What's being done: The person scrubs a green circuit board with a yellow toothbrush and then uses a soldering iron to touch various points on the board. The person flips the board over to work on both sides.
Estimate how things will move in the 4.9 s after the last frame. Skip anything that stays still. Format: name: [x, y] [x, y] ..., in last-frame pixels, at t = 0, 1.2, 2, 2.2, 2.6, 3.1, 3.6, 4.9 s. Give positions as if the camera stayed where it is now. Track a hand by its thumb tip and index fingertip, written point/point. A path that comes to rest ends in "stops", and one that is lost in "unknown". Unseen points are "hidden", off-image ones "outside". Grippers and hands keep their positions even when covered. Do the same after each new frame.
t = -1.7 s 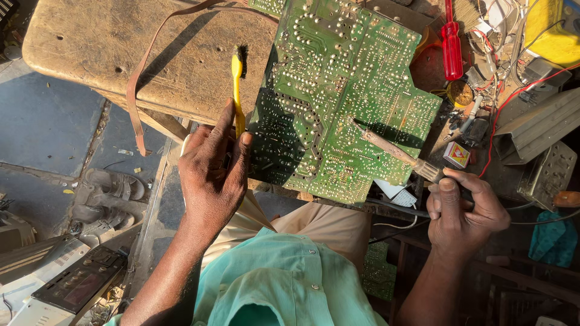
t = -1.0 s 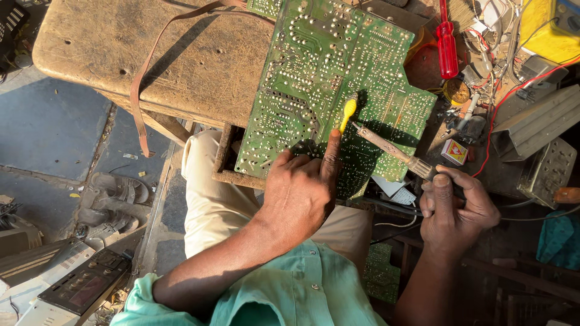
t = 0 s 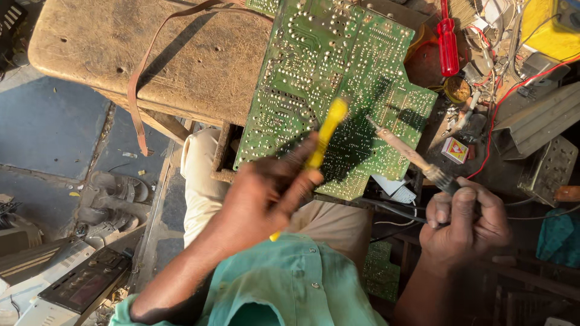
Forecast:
yellow toothbrush: [314, 163] [237, 129] [318, 133] [338, 131] [329, 127] [319, 177] [226, 132] [333, 125]
soldering iron: [433, 174] [420, 176] [414, 174] [411, 174] [490, 181] [432, 178] [419, 177] [475, 176]
left hand: [312, 186]/[309, 144] [244, 145]/[227, 113] [312, 176]/[310, 128] [316, 180]/[327, 129] [308, 177]/[320, 144] [319, 199]/[324, 188] [231, 145]/[217, 112] [318, 192]/[328, 164]
right hand: [468, 189]/[456, 192] [442, 187]/[435, 187] [436, 186]/[436, 183] [430, 186]/[434, 180] [514, 223]/[496, 215] [463, 199]/[458, 197] [446, 190]/[437, 191] [506, 206]/[494, 199]

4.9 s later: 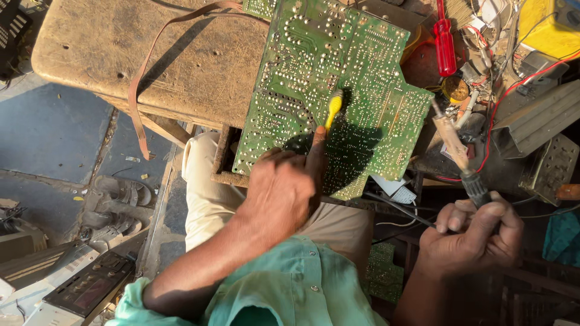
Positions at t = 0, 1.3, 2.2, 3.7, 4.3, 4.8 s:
yellow toothbrush: [326, 129] [225, 141] [338, 127] [220, 139] [218, 138] [320, 132]
soldering iron: [469, 177] [421, 162] [421, 157] [419, 164] [416, 164] [412, 161]
left hand: [313, 197]/[323, 168] [232, 153]/[215, 122] [319, 178]/[330, 125] [223, 150]/[209, 119] [225, 150]/[208, 119] [315, 174]/[309, 128]
right hand: [500, 206]/[488, 200] [448, 168]/[444, 168] [448, 165]/[449, 161] [446, 171]/[438, 175] [437, 174]/[436, 173] [432, 168]/[432, 169]

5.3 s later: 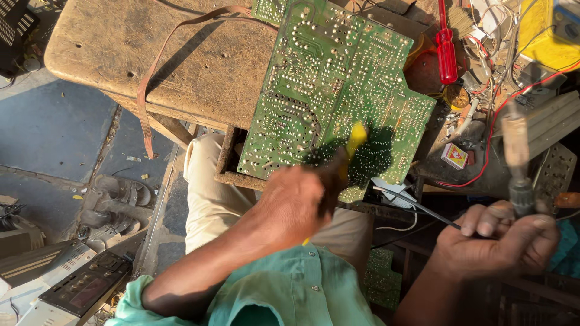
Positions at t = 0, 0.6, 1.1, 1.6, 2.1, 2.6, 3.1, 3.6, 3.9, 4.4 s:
yellow toothbrush: [344, 163] [303, 153] [244, 142] [244, 143] [265, 147] [334, 140] [344, 163] [280, 159] [231, 145] [240, 148]
soldering iron: [519, 179] [428, 171] [417, 169] [416, 169] [416, 166] [413, 171] [499, 186] [425, 173] [420, 169] [419, 167]
left hand: [329, 198]/[347, 155] [300, 173]/[298, 138] [249, 154]/[238, 125] [250, 155]/[240, 125] [274, 168]/[259, 124] [314, 190]/[326, 134] [316, 201]/[341, 158] [282, 173]/[284, 164] [235, 156]/[228, 126] [244, 159]/[237, 128]
right hand: [533, 213]/[514, 206] [456, 183]/[445, 184] [444, 179]/[436, 182] [443, 176]/[435, 179] [440, 172]/[439, 170] [435, 177]/[433, 175] [530, 220]/[504, 219] [454, 184]/[443, 185] [450, 177]/[442, 180] [449, 174]/[440, 178]

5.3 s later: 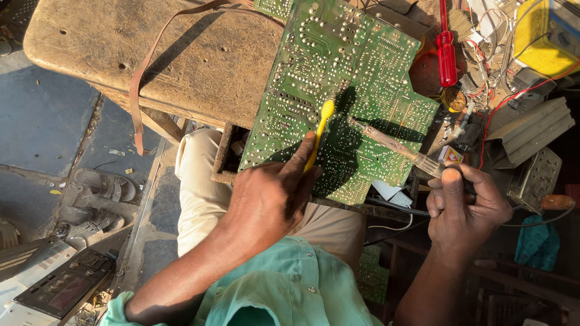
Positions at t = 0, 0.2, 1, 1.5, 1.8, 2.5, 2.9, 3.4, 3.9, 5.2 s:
yellow toothbrush: [310, 161] [334, 148] [352, 252] [307, 249] [315, 257] [363, 227] [358, 196] stops
soldering iron: [427, 165] [426, 166] [514, 190] [532, 216] [504, 182] [495, 179] stops
large green circuit board: [336, 102] [336, 102] [336, 102] [336, 102] [336, 102] [336, 102] [339, 104] [381, 60] [422, 29] [360, 31]
left hand: [314, 178]/[310, 132] [331, 178]/[327, 132] [317, 258]/[321, 257] [289, 259]/[323, 242] [301, 276]/[326, 248] [358, 247]/[345, 236] [287, 178]/[284, 171] [349, 112]/[351, 99] [389, 71]/[389, 63] [356, 66]/[343, 63]
right hand: [452, 174]/[454, 171] [450, 174]/[450, 173] [547, 224]/[525, 221] [548, 230]/[541, 229] [504, 200]/[510, 195] [396, 216]/[392, 208] [345, 207]/[377, 192] [443, 122]/[453, 105] [508, 73]/[509, 61] [425, 81]/[437, 70]

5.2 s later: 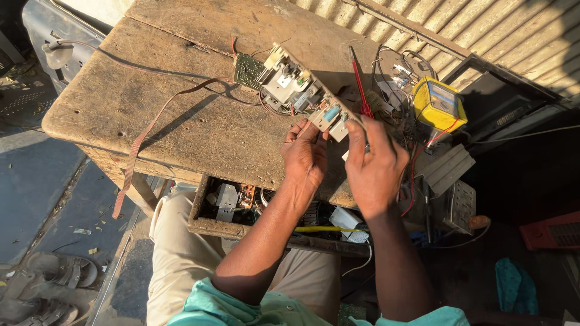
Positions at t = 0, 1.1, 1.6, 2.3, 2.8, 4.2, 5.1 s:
large green circuit board: [313, 101] [318, 120] [319, 124] [295, 146] [277, 162] [284, 188] [286, 187]
left hand: [313, 124]/[303, 123] [321, 147]/[321, 142] [313, 152]/[314, 148] [291, 182]/[301, 181] [280, 176]/[290, 175] [267, 201]/[278, 200] [265, 203]/[277, 202]
right hand: [354, 125]/[360, 119] [339, 160]/[353, 149] [344, 163]/[357, 150] [302, 222]/[319, 192] [344, 149]/[353, 130] [353, 166]/[352, 162] [302, 250]/[304, 231]

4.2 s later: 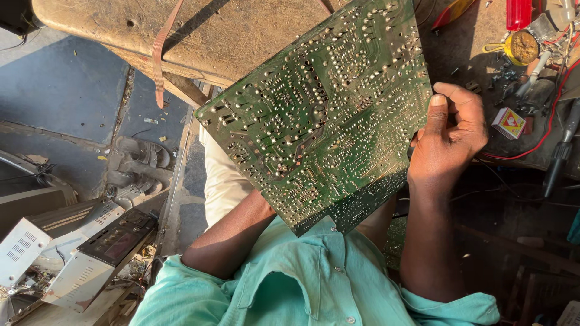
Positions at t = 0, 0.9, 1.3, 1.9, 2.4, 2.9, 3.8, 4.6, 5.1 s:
yellow toothbrush: [421, 162] [421, 162] [421, 162] [421, 162] [421, 162] [421, 162] [421, 162] [429, 190] [369, 157]
large green circuit board: [326, 118] [328, 119] [328, 118] [332, 117] [384, 71] [361, 86] [357, 60] [383, 54] [383, 54]
left hand: [304, 130]/[319, 130] [302, 132]/[317, 132] [301, 132]/[316, 132] [304, 133]/[320, 133] [277, 137]/[298, 98] [309, 119]/[295, 96] [292, 134]/[270, 112] [399, 236]/[406, 177] [338, 188]/[349, 163]
right hand: [437, 96]/[437, 89] [336, 209]/[342, 188] [334, 209]/[346, 190] [339, 207]/[349, 190] [399, 158]/[400, 136] [445, 156]/[468, 140] [413, 180]/[405, 163] [479, 179]/[487, 172] [553, 198]/outside

